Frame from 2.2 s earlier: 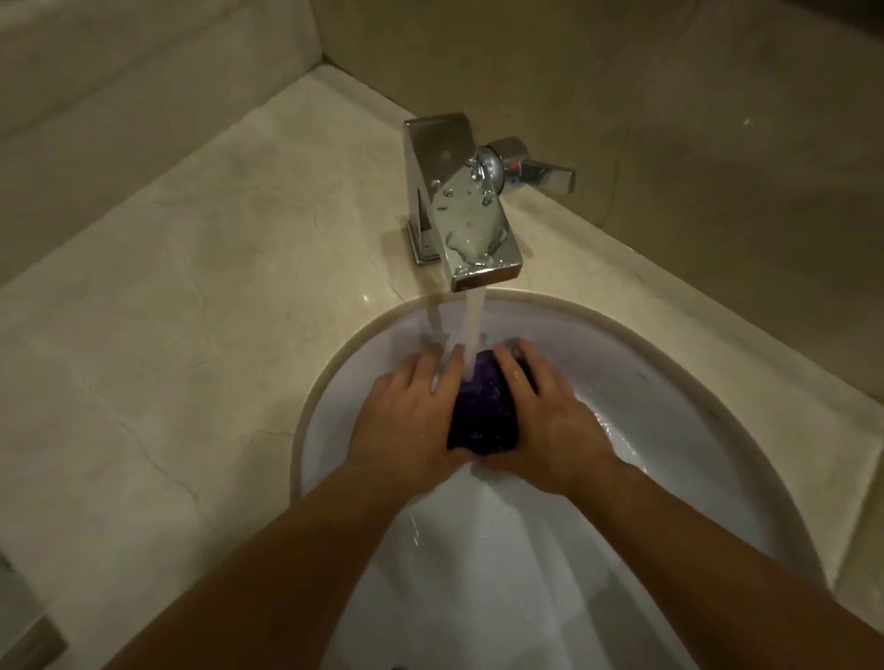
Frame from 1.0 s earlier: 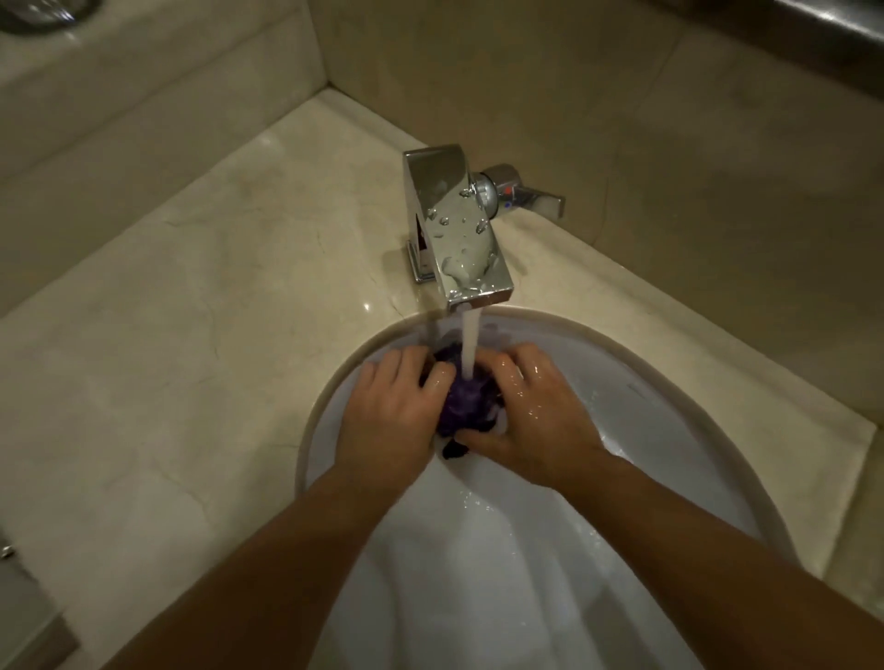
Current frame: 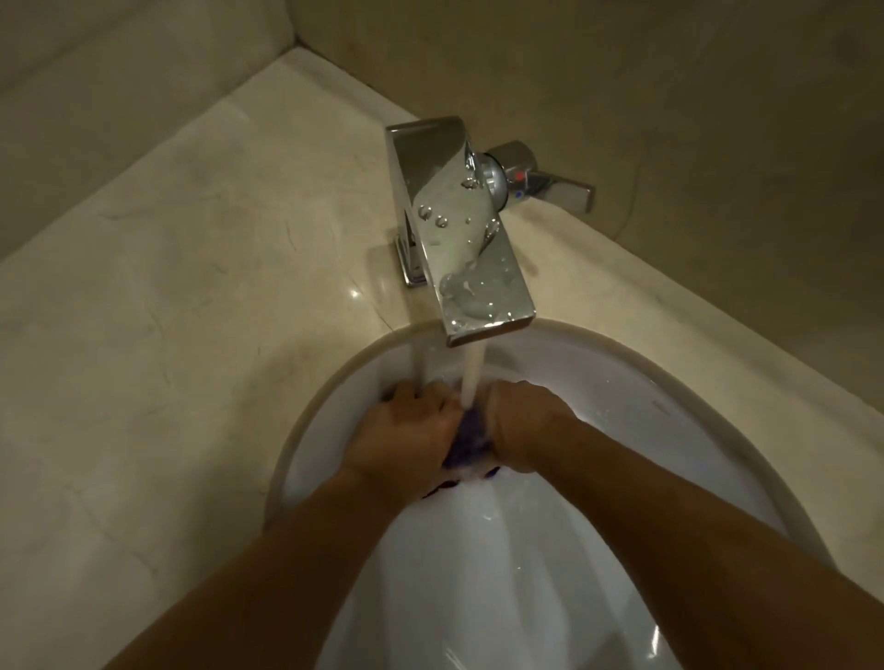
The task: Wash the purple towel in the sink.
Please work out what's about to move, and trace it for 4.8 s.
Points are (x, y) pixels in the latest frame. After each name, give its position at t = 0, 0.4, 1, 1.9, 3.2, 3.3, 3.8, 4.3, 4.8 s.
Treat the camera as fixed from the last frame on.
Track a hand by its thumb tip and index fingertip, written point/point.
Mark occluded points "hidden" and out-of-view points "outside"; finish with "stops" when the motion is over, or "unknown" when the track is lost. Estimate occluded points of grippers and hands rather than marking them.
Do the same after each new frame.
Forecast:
purple towel: (468, 439) (470, 419) (471, 449) (478, 424) (470, 431) (469, 416) (450, 457) (468, 418) (474, 431)
left hand: (450, 483)/(437, 411) (449, 466)/(441, 395) (473, 500)/(469, 382) (472, 456)/(472, 382) (471, 445)/(449, 393) (444, 453)/(433, 385) (458, 486)/(444, 383) (479, 398)/(463, 388) (453, 502)/(451, 406)
right hand: (470, 448)/(476, 427) (459, 456)/(478, 379) (451, 470)/(460, 376) (442, 455)/(474, 378) (479, 439)/(478, 394) (470, 430)/(475, 374) (440, 479)/(452, 391) (449, 429)/(451, 408) (469, 492)/(489, 370)

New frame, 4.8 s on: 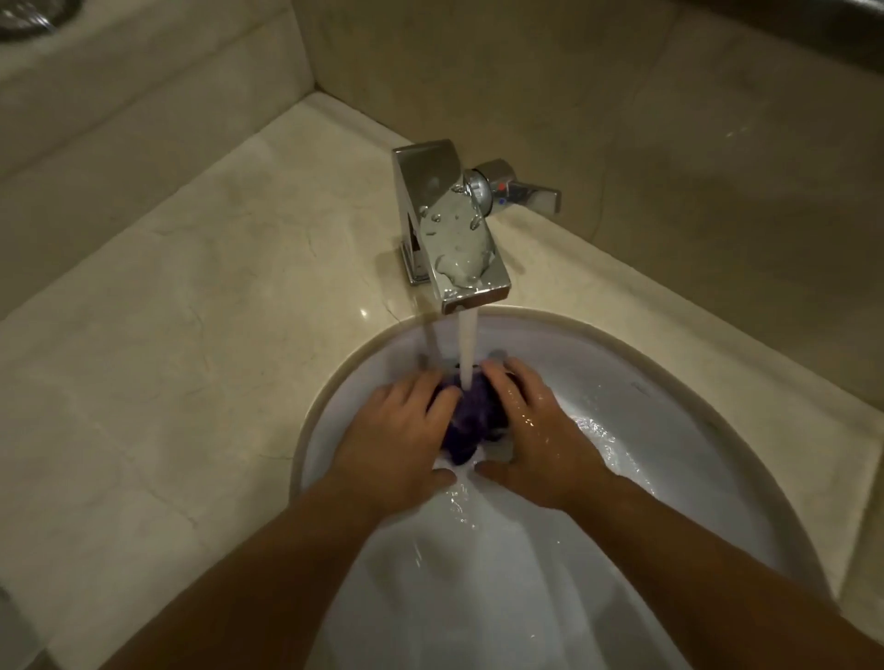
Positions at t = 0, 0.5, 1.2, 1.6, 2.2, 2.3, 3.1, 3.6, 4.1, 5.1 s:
purple towel: (472, 414) (473, 434) (487, 420) (480, 411) (468, 435) (459, 439) (475, 407) (486, 473) (478, 499) (478, 499)
left hand: (455, 480)/(451, 392) (454, 433)/(447, 383) (483, 466)/(463, 368) (475, 418)/(454, 390) (453, 484)/(458, 373) (434, 473)/(441, 380) (451, 414)/(453, 366) (473, 437)/(446, 362) (459, 422)/(449, 311) (435, 472)/(432, 364)
right hand: (469, 471)/(485, 360) (456, 447)/(452, 394) (496, 456)/(486, 366) (464, 435)/(477, 399) (478, 470)/(470, 364) (463, 477)/(467, 374) (459, 438)/(481, 374) (536, 448)/(539, 419) (542, 299)/(565, 229) (514, 262)/(526, 203)

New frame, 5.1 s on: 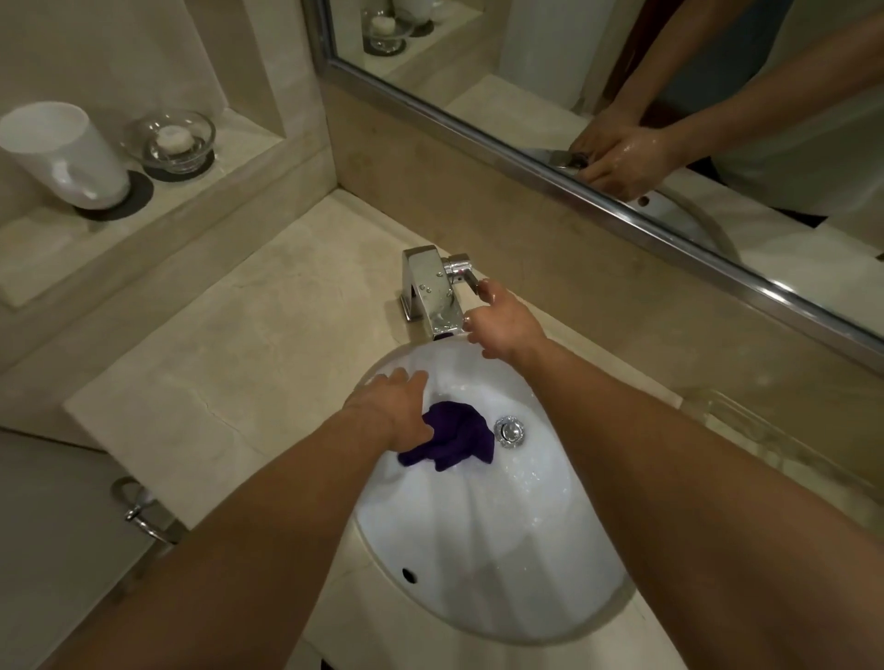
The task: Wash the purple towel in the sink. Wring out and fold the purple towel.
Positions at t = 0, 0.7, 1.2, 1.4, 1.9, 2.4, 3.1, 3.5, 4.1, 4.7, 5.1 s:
purple towel: (453, 434) (458, 427) (463, 422) (466, 423) (507, 483) (479, 495) (599, 523) (653, 531) outside (739, 451) (728, 338)
left hand: (427, 427)/(423, 370) (426, 464)/(443, 445) (433, 469)/(444, 440) (445, 468)/(454, 438) (493, 429)/(488, 413) (520, 373)/(524, 369) (681, 102)/(682, 141) (680, 75)/(677, 142) outside/(797, 152) outside/(876, 197) outside
right hand: (467, 316)/(475, 282) (481, 469)/(484, 462) (478, 453)/(487, 456) (478, 456)/(487, 458) (514, 422)/(528, 419) (585, 387)/(580, 367) (684, 281)/(696, 266) (791, 49)/(817, 154) outside (748, 386)/(602, 467) (625, 391)/(579, 367)

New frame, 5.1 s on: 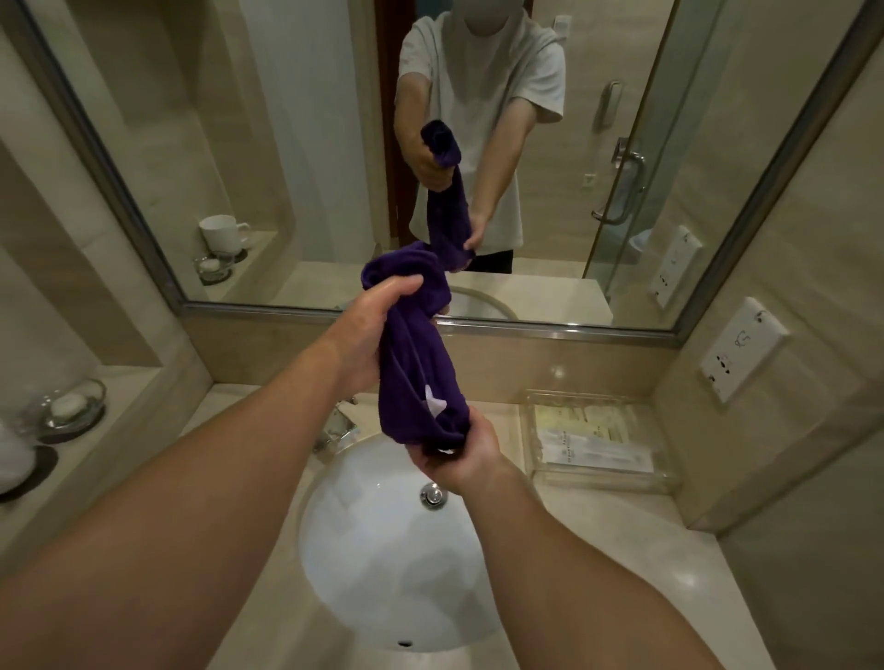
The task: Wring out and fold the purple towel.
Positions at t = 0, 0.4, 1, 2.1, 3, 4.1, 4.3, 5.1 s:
purple towel: (416, 359) (399, 421) (413, 376) (417, 436) (421, 395) (453, 416) (439, 405) (418, 405)
left hand: (423, 284)/(440, 297) (393, 367)/(394, 350) (379, 290)/(431, 311) (415, 352)/(427, 355) (367, 370)/(438, 373) (453, 408)/(445, 399) (442, 390)/(434, 385) (396, 360)/(452, 392)
right hand: (439, 404)/(418, 406) (444, 377)/(432, 383) (407, 290)/(405, 302) (428, 342)/(423, 358) (387, 348)/(413, 334) (442, 394)/(433, 399) (423, 380)/(417, 391) (424, 359)/(428, 346)

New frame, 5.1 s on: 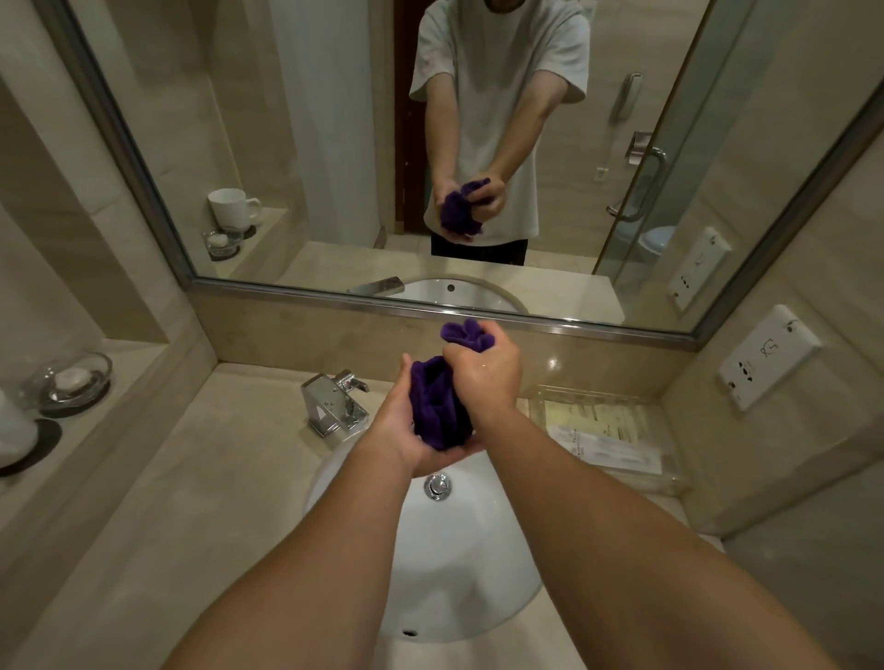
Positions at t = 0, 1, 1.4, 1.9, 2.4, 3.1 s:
purple towel: (441, 398) (485, 416) (448, 407) (437, 396) (471, 378) (448, 395)
left hand: (420, 351)/(475, 386) (489, 423)/(481, 407) (418, 348)/(442, 365) (423, 355)/(471, 372) (472, 366)/(473, 361) (435, 360)/(421, 346)
right hand: (449, 352)/(454, 338) (451, 396)/(458, 407) (448, 363)/(453, 373) (440, 313)/(452, 353) (464, 371)/(454, 371) (461, 336)/(498, 357)

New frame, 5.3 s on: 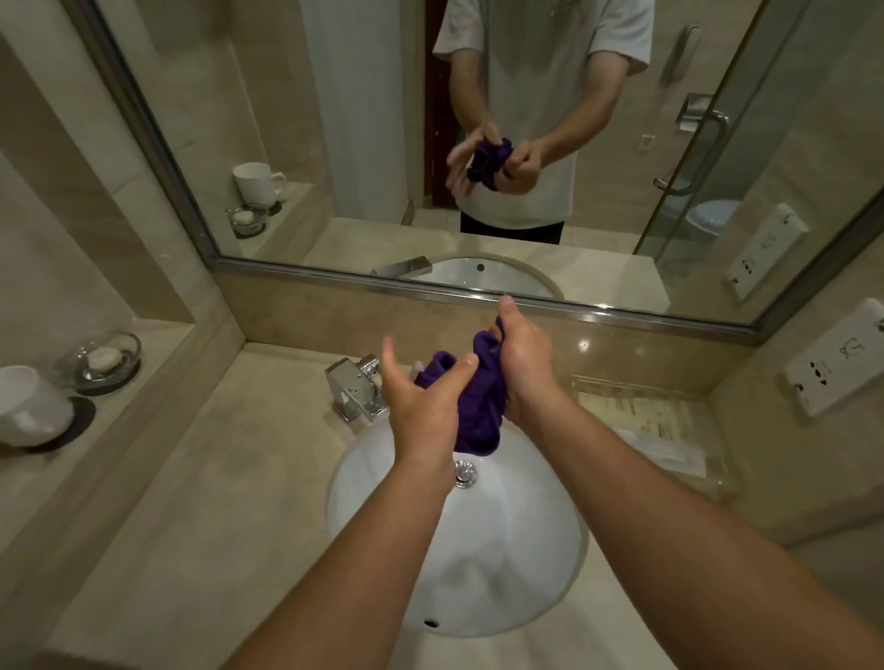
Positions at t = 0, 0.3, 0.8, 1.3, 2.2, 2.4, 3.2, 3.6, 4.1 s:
purple towel: (475, 395) (456, 411) (493, 421) (485, 407) (446, 375) (481, 340) (704, 263) (684, 249) (823, 258)
left hand: (479, 352)/(421, 333) (430, 348)/(487, 375) (502, 415)/(493, 402) (498, 412)/(490, 389) (434, 243)/(465, 278) (417, 191)/(448, 239) (722, 179)/(698, 120) outside outside
right hand: (503, 301)/(501, 339) (476, 316)/(487, 369) unknown

